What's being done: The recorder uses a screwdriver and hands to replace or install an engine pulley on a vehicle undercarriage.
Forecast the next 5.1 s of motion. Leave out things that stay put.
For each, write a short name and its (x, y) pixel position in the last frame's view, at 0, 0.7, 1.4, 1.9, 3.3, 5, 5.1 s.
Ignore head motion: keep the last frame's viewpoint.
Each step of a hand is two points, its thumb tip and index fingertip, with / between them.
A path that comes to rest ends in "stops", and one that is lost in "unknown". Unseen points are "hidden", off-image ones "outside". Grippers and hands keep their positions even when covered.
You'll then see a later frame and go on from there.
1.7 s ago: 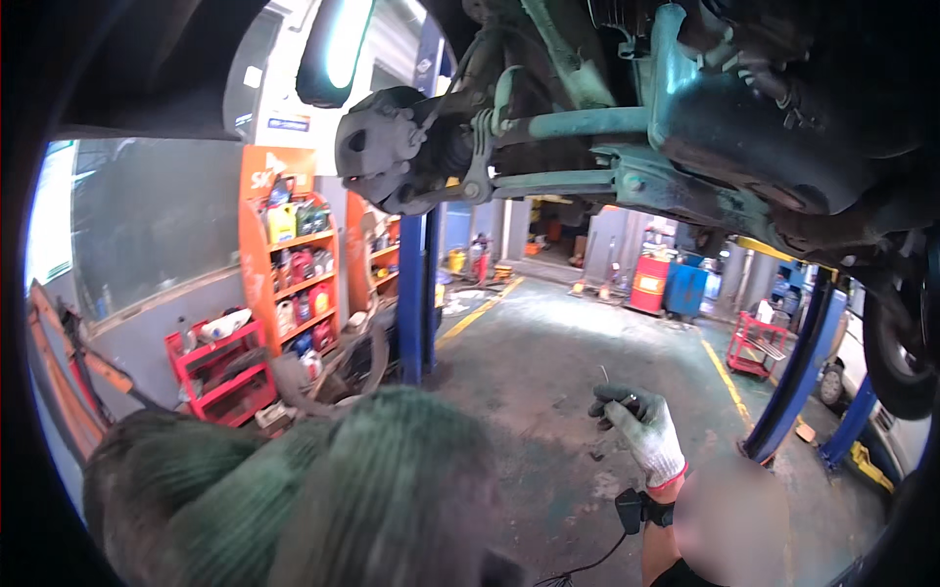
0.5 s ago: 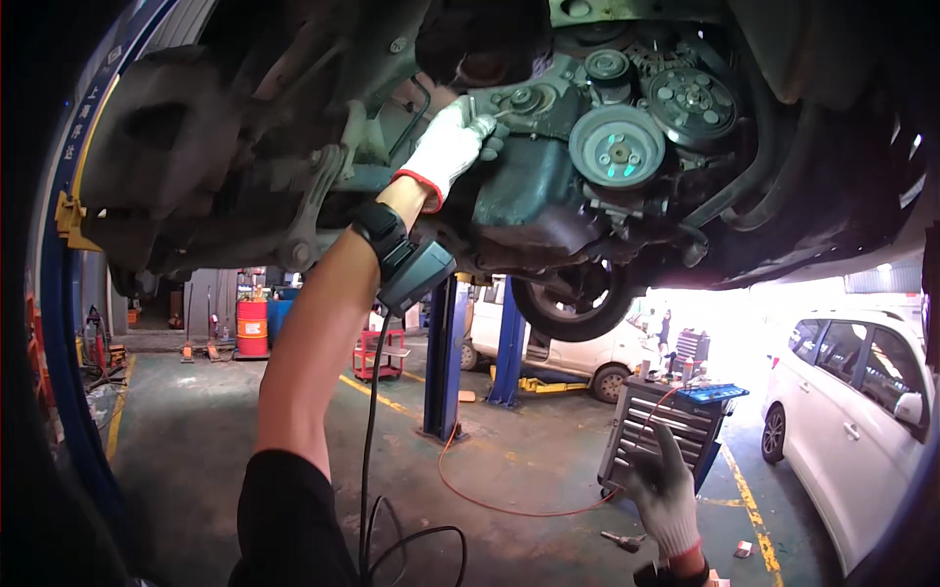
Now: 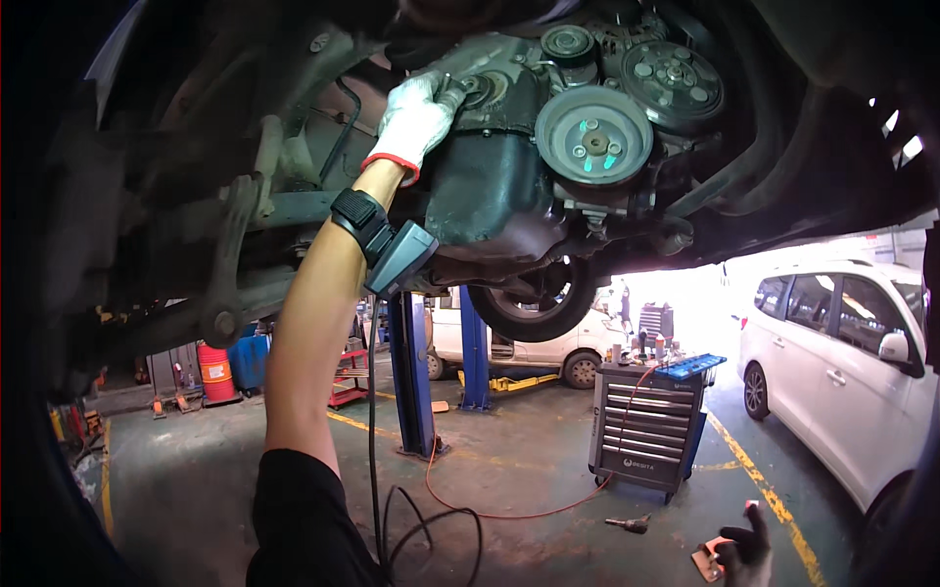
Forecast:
short screwdriver with dark handle: (460, 92) (443, 108) (457, 96) (473, 93) (465, 130) (447, 77) (447, 77)
left hand: (461, 92)/(448, 83) (440, 105)/(427, 108) (459, 99)/(448, 83) (468, 91)/(457, 86) (463, 122)/(470, 137) (477, 88)/(466, 112) (477, 89)/(468, 114)
right hand: (725, 549)/(751, 509) outside/(743, 580) (709, 419)/(728, 369) (618, 200)/(616, 156) (617, 202)/(631, 162) stops

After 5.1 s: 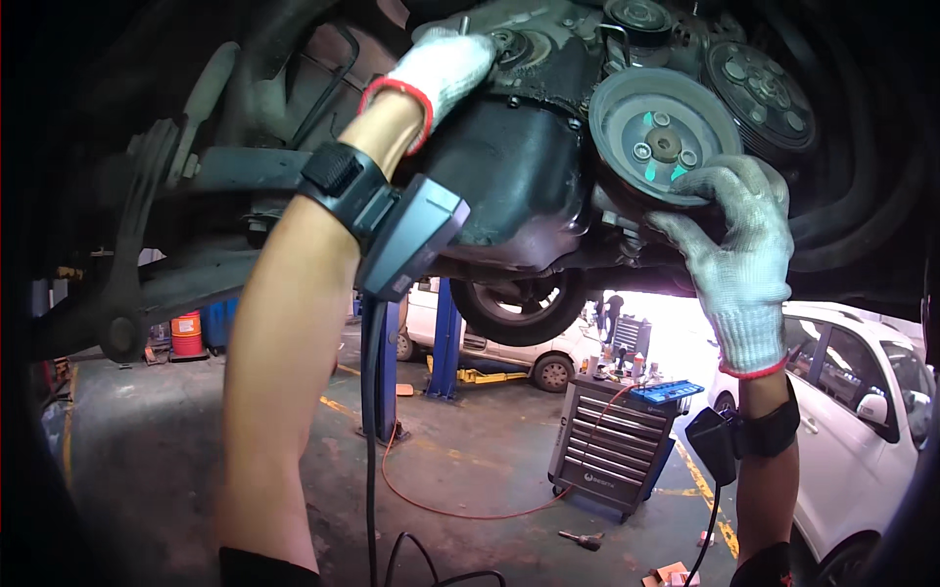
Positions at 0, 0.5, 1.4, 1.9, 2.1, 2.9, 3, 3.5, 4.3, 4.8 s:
short screwdriver with dark handle: (464, 28) (476, 9) hidden hidden hidden (465, 76) hidden hidden hidden hidden
left hand: (500, 48)/(482, 77) (495, 41)/(474, 15) (460, 73)/(477, 50) (498, 73)/(488, 65) (494, 48)/(484, 49) (462, 71)/(440, 71) (449, 57)/(441, 57) (465, 64)/(463, 66) (464, 74)/(460, 69) (455, 73)/(451, 71)
right hand: (665, 225)/(691, 182) (661, 221)/(691, 180) (661, 221)/(689, 177) (660, 219)/(685, 178) (672, 214)/(693, 178) (655, 219)/(691, 179) (656, 221)/(692, 184) (654, 210)/(684, 186) (650, 215)/(682, 187) (642, 208)/(679, 172)

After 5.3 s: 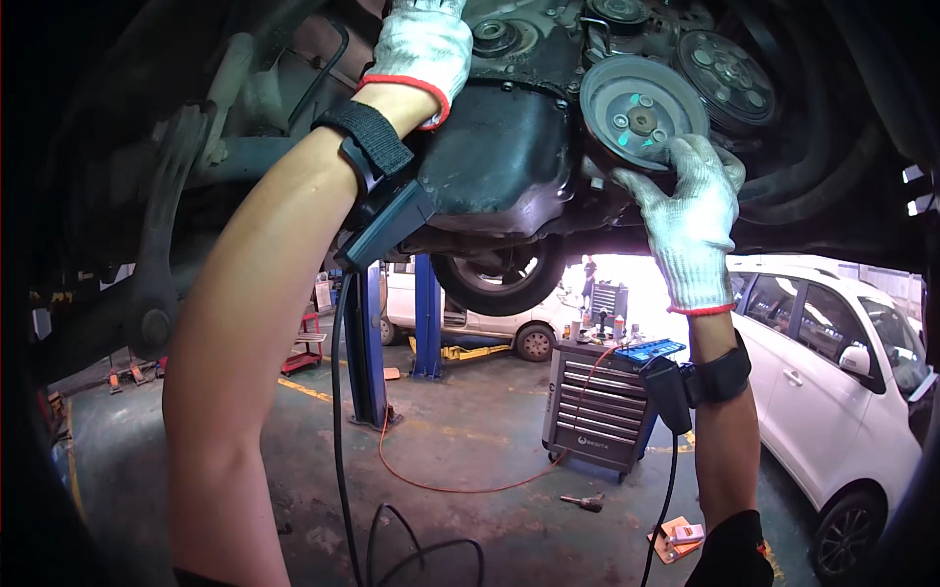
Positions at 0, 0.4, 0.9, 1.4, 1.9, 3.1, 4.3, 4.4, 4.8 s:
left hand: (451, 27)/(439, 29) (461, 57)/(445, 61) (503, 99)/(452, 78) (468, 85)/(454, 53) (439, 80)/(439, 61) (419, 71)/(443, 36) (452, 53)/(437, 45) (452, 55)/(437, 49) (450, 49)/(446, 46)
right hand: (631, 177)/(663, 144) (618, 163)/(656, 131) (619, 166)/(641, 146) (791, 394)/(805, 303) (816, 374)/(818, 308) (636, 179)/(651, 118) (613, 175)/(638, 125) (608, 172)/(634, 120) (600, 173)/(628, 119)

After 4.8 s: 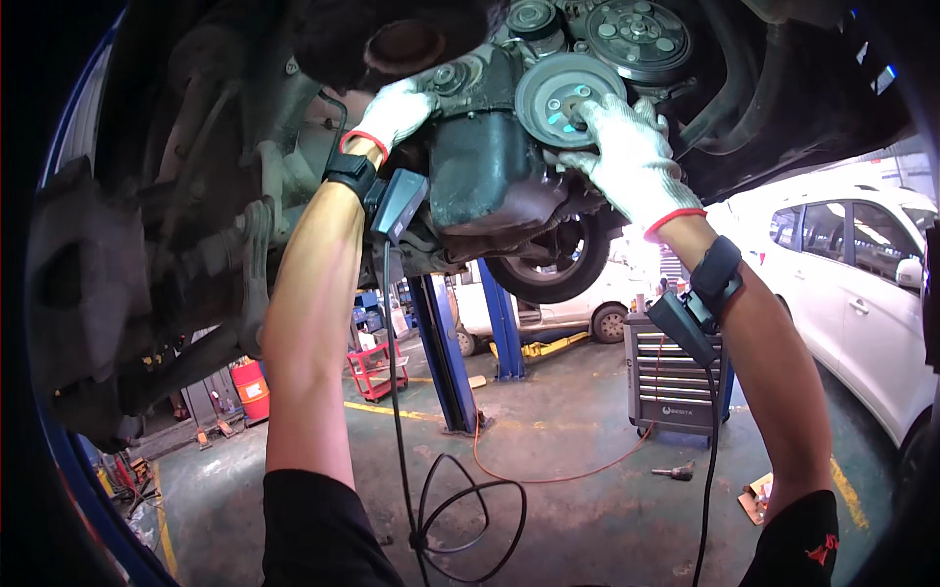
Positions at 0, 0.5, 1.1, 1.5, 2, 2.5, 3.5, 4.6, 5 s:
short screwdriver with dark handle: hidden hidden hidden (447, 84) (451, 86) (454, 88) hidden (444, 54) (453, 65)
left hand: (436, 97)/(434, 92) (423, 198)/(417, 196) (447, 110)/(433, 102) (451, 104)/(436, 98) (459, 108)/(431, 101) (456, 99)/(431, 94) (412, 101)/(410, 95) (446, 47)/(429, 54) (444, 59)/(446, 60)
right hand: (570, 161)/(581, 111) (554, 185)/(563, 165) (588, 155)/(591, 117) (583, 152)/(591, 118) (582, 155)/(587, 120) (577, 152)/(581, 123) (579, 150)/(582, 121) (587, 152)/(590, 121) (597, 152)/(600, 122)

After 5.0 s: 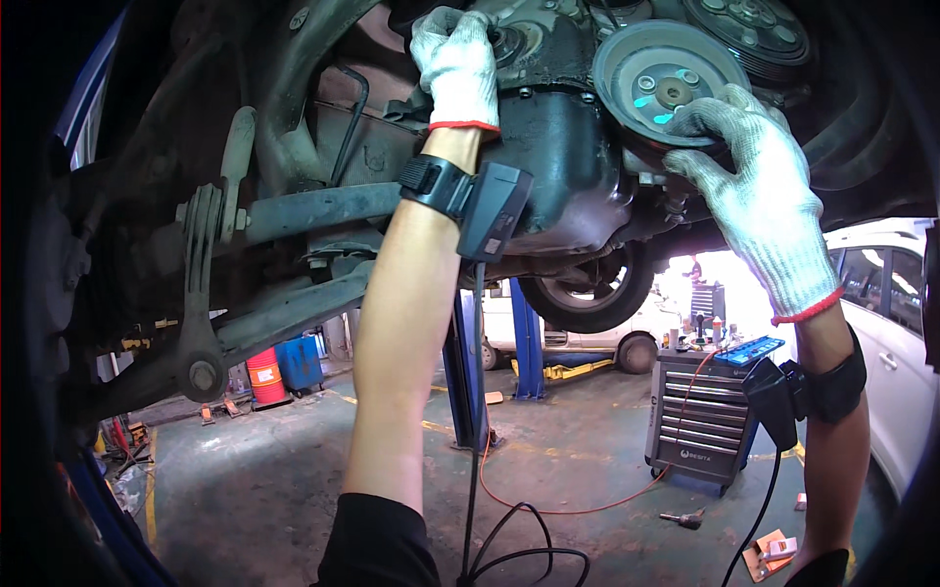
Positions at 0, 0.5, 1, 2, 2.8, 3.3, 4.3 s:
short screwdriver with dark handle: (489, 31) (476, 35) (459, 47) hidden (509, 32) (502, 37) (513, 41)
left hand: (477, 22)/(480, 25) (465, 20)/(456, 9) (431, 31)/(431, 31) (528, 49)/(500, 46) (474, 70)/(446, 66) (479, 78)/(459, 68) (480, 77)/(454, 71)
right hand: (684, 158)/(691, 115) (685, 161)/(695, 116) (658, 111)/(652, 16) (553, 91)/(544, 102) (495, 52)/(524, 60) (526, 54)/(524, 34) (506, 58)/(533, 59)

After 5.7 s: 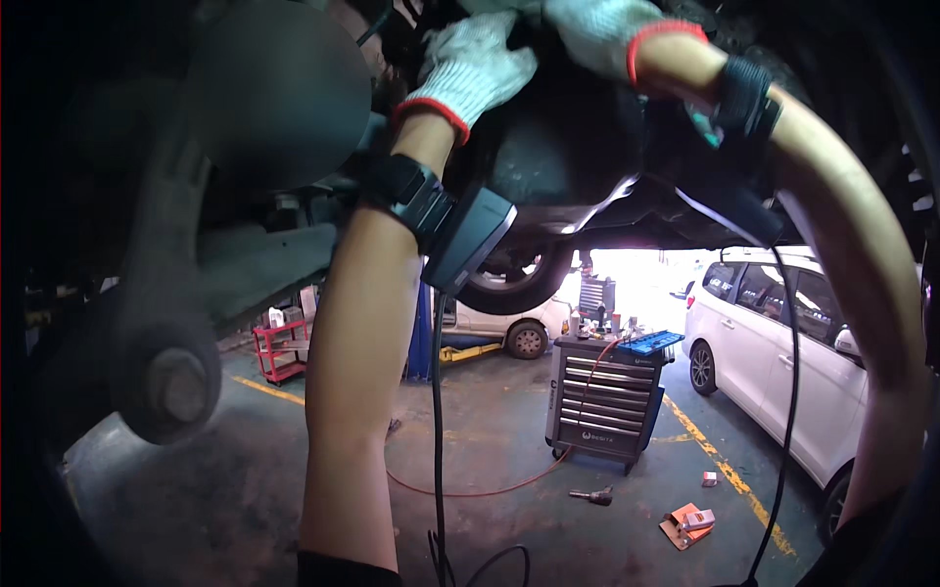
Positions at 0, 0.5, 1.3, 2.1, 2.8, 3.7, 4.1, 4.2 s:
short screwdriver with dark handle: hidden hidden (590, 14) (594, 31) (581, 15) (567, 1) outside outside
left hand: (522, 47)/(512, 17) (517, 40)/(494, 8) (541, 47)/(499, 15) (540, 48)/(503, 19) (547, 57)/(514, 23) (537, 54)/(512, 25) (539, 51)/(499, 20) (529, 50)/(498, 19)
right hand: (549, 21)/(544, 18) (552, 25)/(560, 25) (589, 30)/(594, 10) (614, 56)/(602, 46) (596, 34)/(602, 26) (559, 19)/(573, 22) (558, 5)/(577, 9) outside

